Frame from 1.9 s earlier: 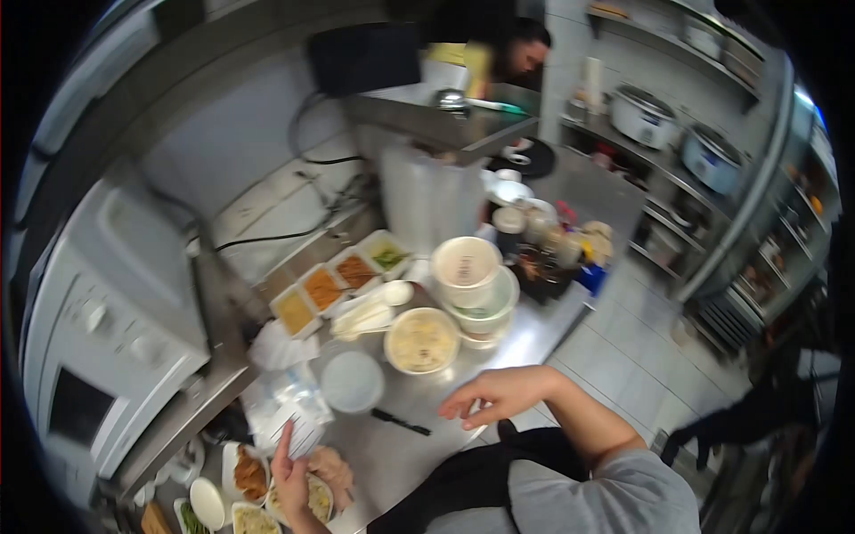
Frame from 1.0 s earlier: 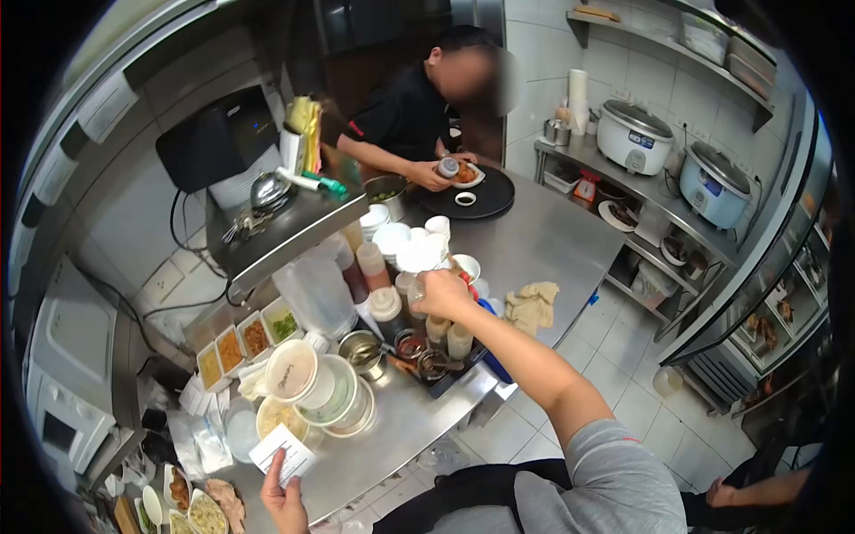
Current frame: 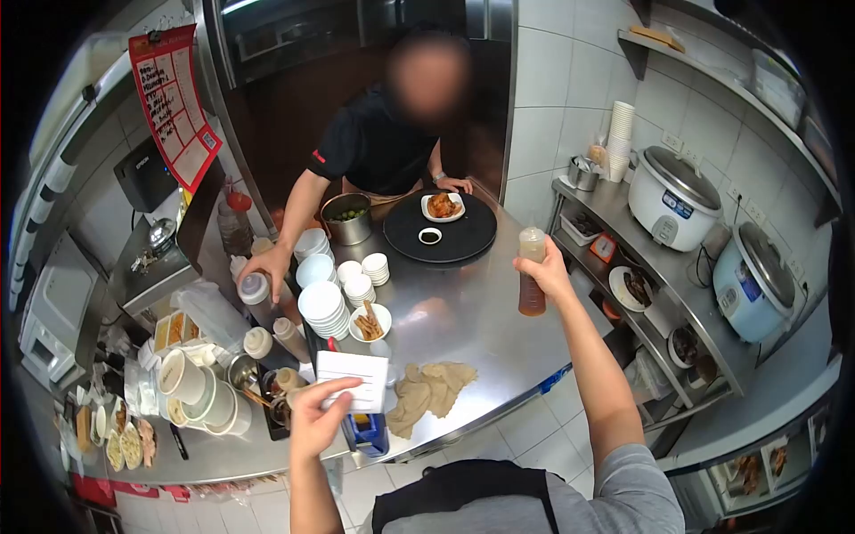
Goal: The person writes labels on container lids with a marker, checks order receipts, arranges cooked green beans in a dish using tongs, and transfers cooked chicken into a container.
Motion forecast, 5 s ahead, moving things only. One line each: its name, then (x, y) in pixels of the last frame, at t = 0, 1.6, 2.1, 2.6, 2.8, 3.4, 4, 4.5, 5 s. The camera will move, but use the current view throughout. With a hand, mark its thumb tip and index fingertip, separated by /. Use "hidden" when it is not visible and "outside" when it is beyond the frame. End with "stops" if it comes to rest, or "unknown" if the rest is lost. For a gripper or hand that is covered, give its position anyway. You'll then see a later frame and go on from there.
white order receipt: (353, 380) hidden (423, 365) (460, 310) (411, 347) (399, 448) (416, 442) (328, 498) (315, 504)
clear squeeze bottle of amber sauce: (532, 271) hidden (453, 384) (490, 322) (495, 302) (495, 283) (467, 274) (284, 336) (290, 358)
white square dish of sauced chicken: (442, 207) hidden (463, 333) (452, 334) stops

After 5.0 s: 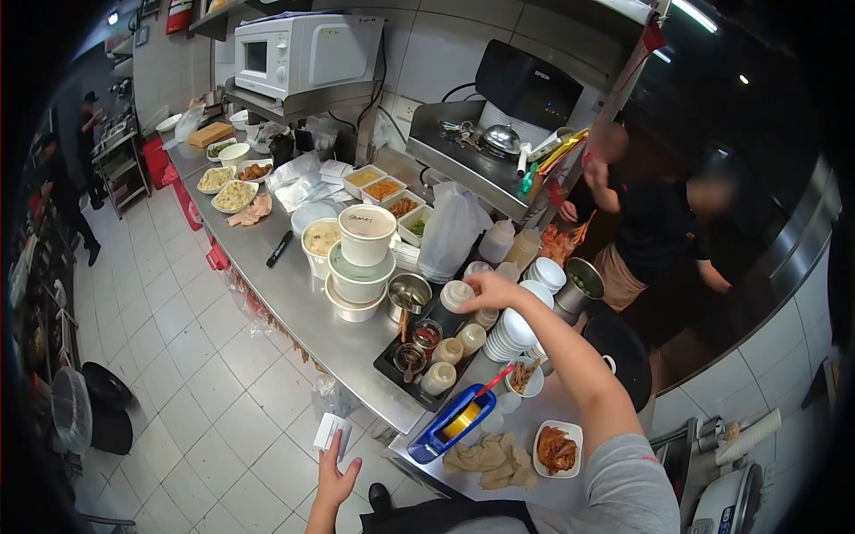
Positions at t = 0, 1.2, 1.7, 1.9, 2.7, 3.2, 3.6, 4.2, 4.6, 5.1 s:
white order receipt: (333, 434) (416, 492) (417, 498) (411, 488) (311, 476) (302, 467) (321, 452) (340, 463) (341, 462) (377, 500)
large squeeze bottle of dark sauce: (454, 306) (607, 471) (605, 466) (612, 472) (468, 283) (452, 304) stops
left hand: (357, 463)/(338, 432) (437, 516)/(423, 490) (439, 520)/(422, 494) (434, 512)/(417, 485) (341, 497)/(320, 474) (329, 488)/(311, 465) (348, 478)/(331, 452) (363, 489)/(348, 463) (361, 488)/(346, 460) (392, 516)/(377, 493)
right hand: (464, 306)/(466, 280) (596, 471)/(594, 449) (593, 473)/(592, 451) (600, 475)/(600, 452) (458, 284)/(492, 230) (448, 316)/(459, 265) (499, 465)/(488, 454) (470, 455)/(473, 454) (512, 497)/(504, 495) (574, 465)/(570, 454)

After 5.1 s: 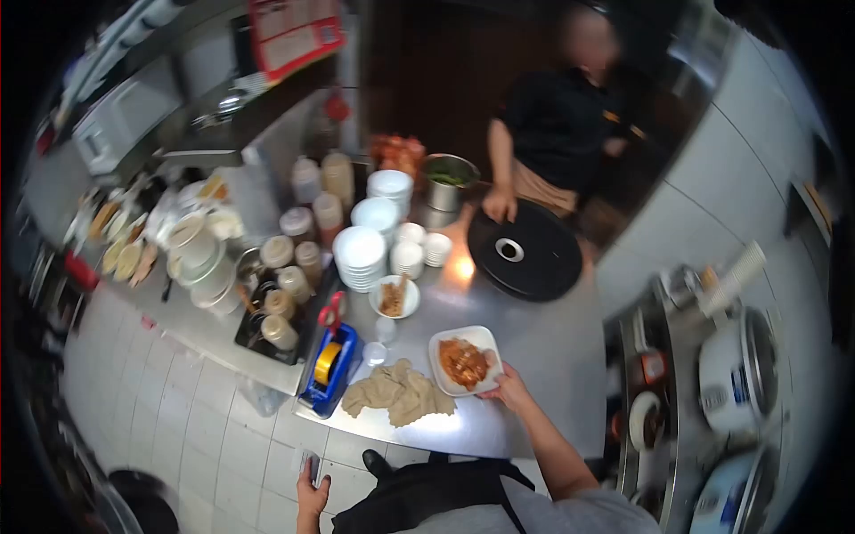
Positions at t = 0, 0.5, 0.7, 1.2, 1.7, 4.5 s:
white order receipt: (310, 467) outside outside outside (145, 488) hidden
white square dish of sauced chicken: (465, 362) (543, 270) (543, 263) (536, 263) (536, 263) hidden
left hand: (328, 479)/(310, 460) outside outside outside (147, 494)/(146, 486) unknown
right hand: (495, 373)/(490, 362) (558, 292)/(553, 283) (559, 280)/(551, 275) (561, 302)/(550, 300) (162, 402)/(162, 392) (73, 295)/(74, 295)

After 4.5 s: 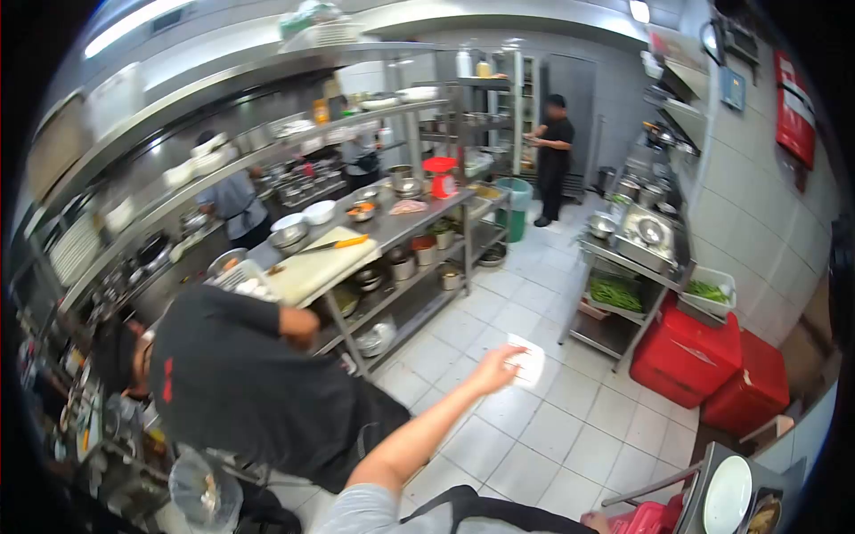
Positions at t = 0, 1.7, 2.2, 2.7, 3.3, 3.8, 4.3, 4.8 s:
white order receipt: (524, 362) hidden (288, 155) hidden hidden hidden hidden hidden

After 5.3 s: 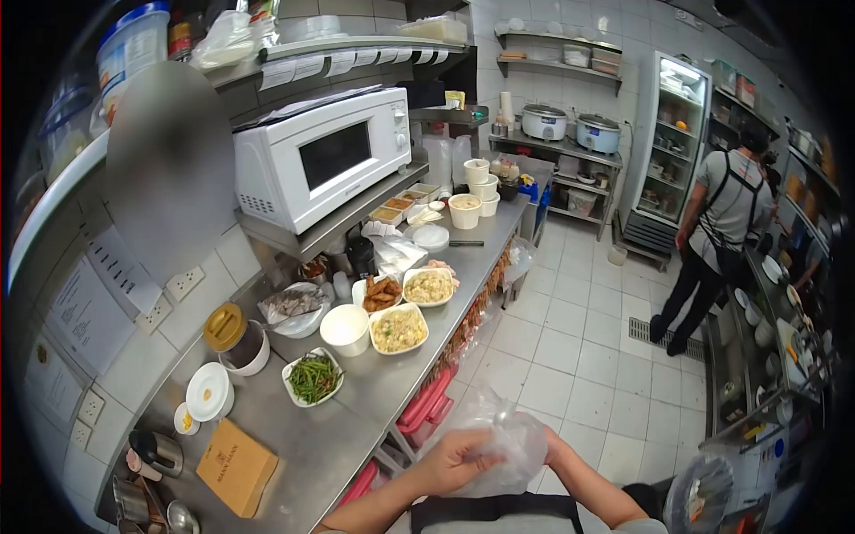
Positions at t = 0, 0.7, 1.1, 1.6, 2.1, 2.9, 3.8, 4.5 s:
clear plastic bag of lids: (488, 441) (515, 243) (505, 138) (445, 25) (389, 26) hidden hidden (392, 29)
clear round plastic lid: (518, 447) (552, 204) (520, 134) (444, 25) hidden hidden hidden hidden
printed order receipt: hidden (349, 62) (349, 62) (349, 62) (354, 59) (462, 250) (455, 248) (425, 55)
left hand: (492, 459)/(495, 454) (511, 240)/(506, 246) (497, 138)/(501, 146) (450, 27)/(429, 29) (359, 55)/(343, 59) (474, 255)/(460, 250) (467, 254)/(453, 250) (427, 66)/(426, 52)
right hand: (513, 427)/(504, 425) (573, 207)/(570, 203) (528, 156)/(517, 128) (454, 30)/(462, 13) (401, 34)/(398, 22) (476, 235)/(470, 233) (476, 244)/(467, 242) (487, 231)/(485, 230)

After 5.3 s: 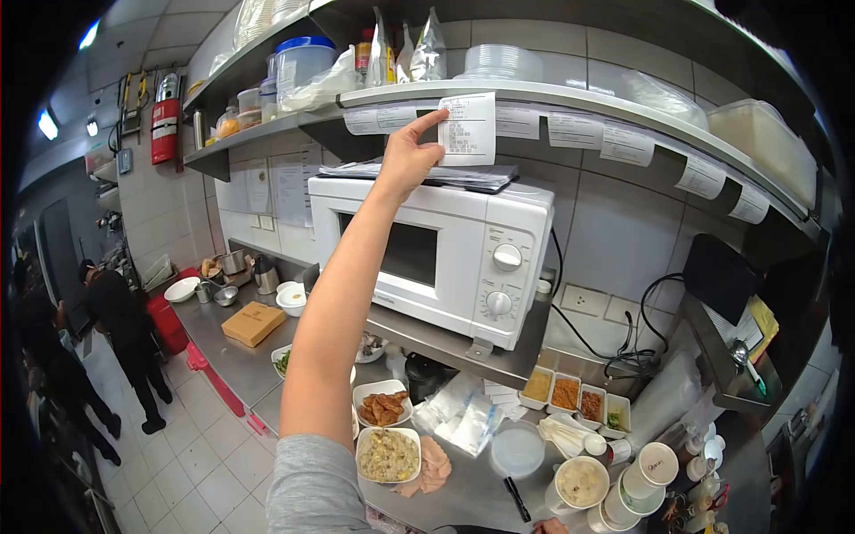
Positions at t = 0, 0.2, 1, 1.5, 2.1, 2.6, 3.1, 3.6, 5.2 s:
printed order receipt: (468, 129) (453, 135) (444, 129) (454, 124) stops
curled order receipt: (628, 144) (628, 144) (628, 144) (644, 153) (661, 157) stops
curled order receipt: (576, 131) (576, 131) (576, 131) (576, 131) (596, 136) (608, 139) stops
curled order receipt: (517, 123) (517, 123) (517, 123) (517, 123) (517, 123) (503, 117) (527, 116) hidden (537, 112)
left hand: (443, 153)/(447, 117) (427, 161)/(435, 127) (420, 138)/(430, 110) (619, 156)/(642, 138) (593, 151)/(596, 117) (591, 146)/(595, 115) (560, 148)/(554, 112) (357, 455)/(359, 462) unknown
right hand: (543, 525)/(537, 528) (541, 529)/(538, 526) (542, 530)/(541, 526) (538, 530)/(539, 527) (536, 533)/(538, 529) outside/(538, 529) (538, 531)/(539, 530) (526, 527)/(524, 526) unknown

